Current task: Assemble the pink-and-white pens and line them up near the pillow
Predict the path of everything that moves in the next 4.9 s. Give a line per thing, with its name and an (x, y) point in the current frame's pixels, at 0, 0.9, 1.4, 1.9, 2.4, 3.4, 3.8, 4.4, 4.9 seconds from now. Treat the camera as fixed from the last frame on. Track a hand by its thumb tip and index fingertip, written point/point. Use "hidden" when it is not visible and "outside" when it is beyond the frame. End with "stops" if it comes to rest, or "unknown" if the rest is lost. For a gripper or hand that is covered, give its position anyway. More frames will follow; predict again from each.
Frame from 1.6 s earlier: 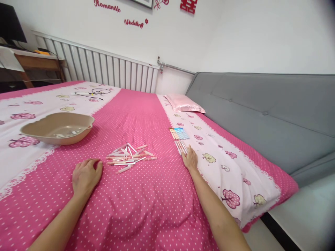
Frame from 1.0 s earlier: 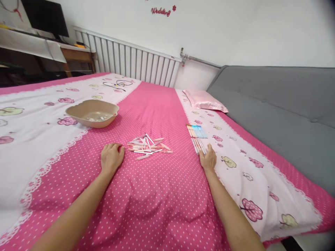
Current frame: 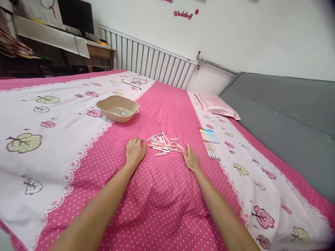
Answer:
left hand: (145, 143)/(143, 141) (145, 164)/(140, 153) (143, 173)/(138, 159) (142, 171)/(138, 158) (143, 170)/(138, 157) (144, 169)/(138, 156) (144, 161)/(138, 158) (155, 116)/(152, 117) (160, 127)/(159, 120)
right hand: (183, 150)/(188, 145) (182, 163)/(191, 156) (182, 167)/(190, 159) (181, 167)/(190, 159) (182, 167)/(190, 159) (182, 168)/(191, 158) (190, 154)/(191, 151) (178, 137)/(174, 135) (176, 136)/(176, 138)

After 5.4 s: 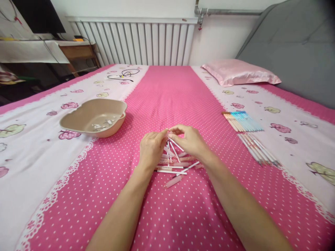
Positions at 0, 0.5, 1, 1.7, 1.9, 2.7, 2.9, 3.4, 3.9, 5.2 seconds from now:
white pen refill: (176, 144) (174, 141) (187, 121) (180, 125) (178, 127) (163, 126) (153, 123) (150, 123) (150, 123) (163, 129)
translucent pink-and-white pen barrel: hidden hidden hidden hidden hidden hidden hidden hidden (174, 147) (187, 116)
pink pen grip tip: (170, 132) (161, 132) (160, 131) (162, 132) (164, 134) hidden hidden hidden hidden hidden
left hand: (166, 138)/(167, 131) (160, 135)/(161, 132) (158, 135)/(160, 132) (163, 135)/(165, 132) (166, 137)/(168, 133) (161, 133)/(161, 129) (156, 131)/(155, 128) (154, 130)/(153, 127) (153, 130)/(153, 127) (163, 136)/(163, 133)
right hand: (171, 135)/(170, 131) (183, 144)/(180, 144) (195, 117)/(191, 119) (188, 120)/(185, 123) (185, 122)/(181, 124) (183, 130)/(177, 117) (186, 135)/(178, 133) (171, 150)/(168, 149) (176, 147)/(175, 143) (180, 118)/(178, 118)

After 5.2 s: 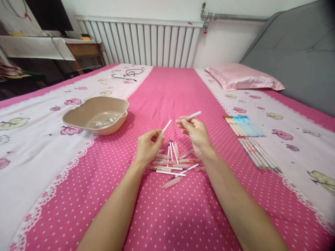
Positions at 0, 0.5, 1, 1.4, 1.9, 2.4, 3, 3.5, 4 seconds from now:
translucent pink-and-white pen barrel: (189, 117) (187, 117) (177, 123) stops
left hand: (164, 136)/(164, 133) (167, 138)/(167, 137) (167, 138)/(168, 135) (167, 138)/(168, 135) (168, 139)/(170, 137) (171, 140)/(172, 139) (171, 139)/(173, 142) stops
right hand: (181, 119)/(179, 119) (179, 120)/(177, 120) (172, 127)/(170, 126) (170, 129)/(168, 128) (170, 129)/(168, 128) (169, 128)/(169, 130) (169, 126)/(171, 125) (170, 128)/(170, 117) (168, 129)/(171, 121)

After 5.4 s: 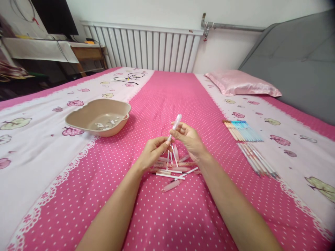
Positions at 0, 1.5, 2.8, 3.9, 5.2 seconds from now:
right hand: (170, 131)/(171, 124) (170, 133)/(169, 122) (168, 135)/(167, 126) (169, 134)/(166, 128) (166, 134)/(165, 129)

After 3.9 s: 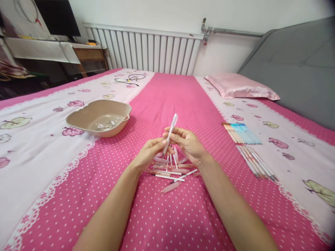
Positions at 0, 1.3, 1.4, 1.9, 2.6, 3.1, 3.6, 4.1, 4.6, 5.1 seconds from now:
translucent pink-and-white pen barrel: (172, 128) (171, 127) (171, 127) (149, 128) (150, 126) (145, 127) (157, 131) (246, 156) outside outside
pink pen grip tip: (165, 150) hidden hidden (159, 144) (162, 140) (160, 139) (176, 140) (231, 162) hidden hidden
left hand: (168, 142)/(173, 148) (170, 144)/(169, 143) (170, 144)/(169, 142) (166, 138)/(156, 138) (164, 136)/(160, 134) (161, 133)/(158, 135) (151, 138)/(141, 129) (140, 166)/(131, 152) (144, 168)/(136, 158) (143, 168)/(138, 159)
right hand: (170, 135)/(166, 130) (166, 136)/(166, 131) (166, 135)/(165, 130) (163, 141)/(165, 134) (160, 143)/(164, 142) (161, 143)/(163, 142) (174, 138)/(174, 137) (231, 159)/(227, 156) (303, 178)/(296, 173) (292, 175)/(287, 172)

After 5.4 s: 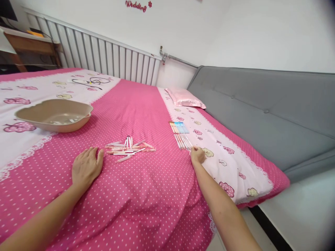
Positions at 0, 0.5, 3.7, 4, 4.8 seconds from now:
translucent pink-and-white pen barrel: (188, 140) (188, 141) (180, 147) stops
left hand: (103, 152)/(99, 150) (103, 151)/(99, 150) (101, 155)/(100, 155) (100, 155)/(101, 155) (115, 164)/(113, 151)

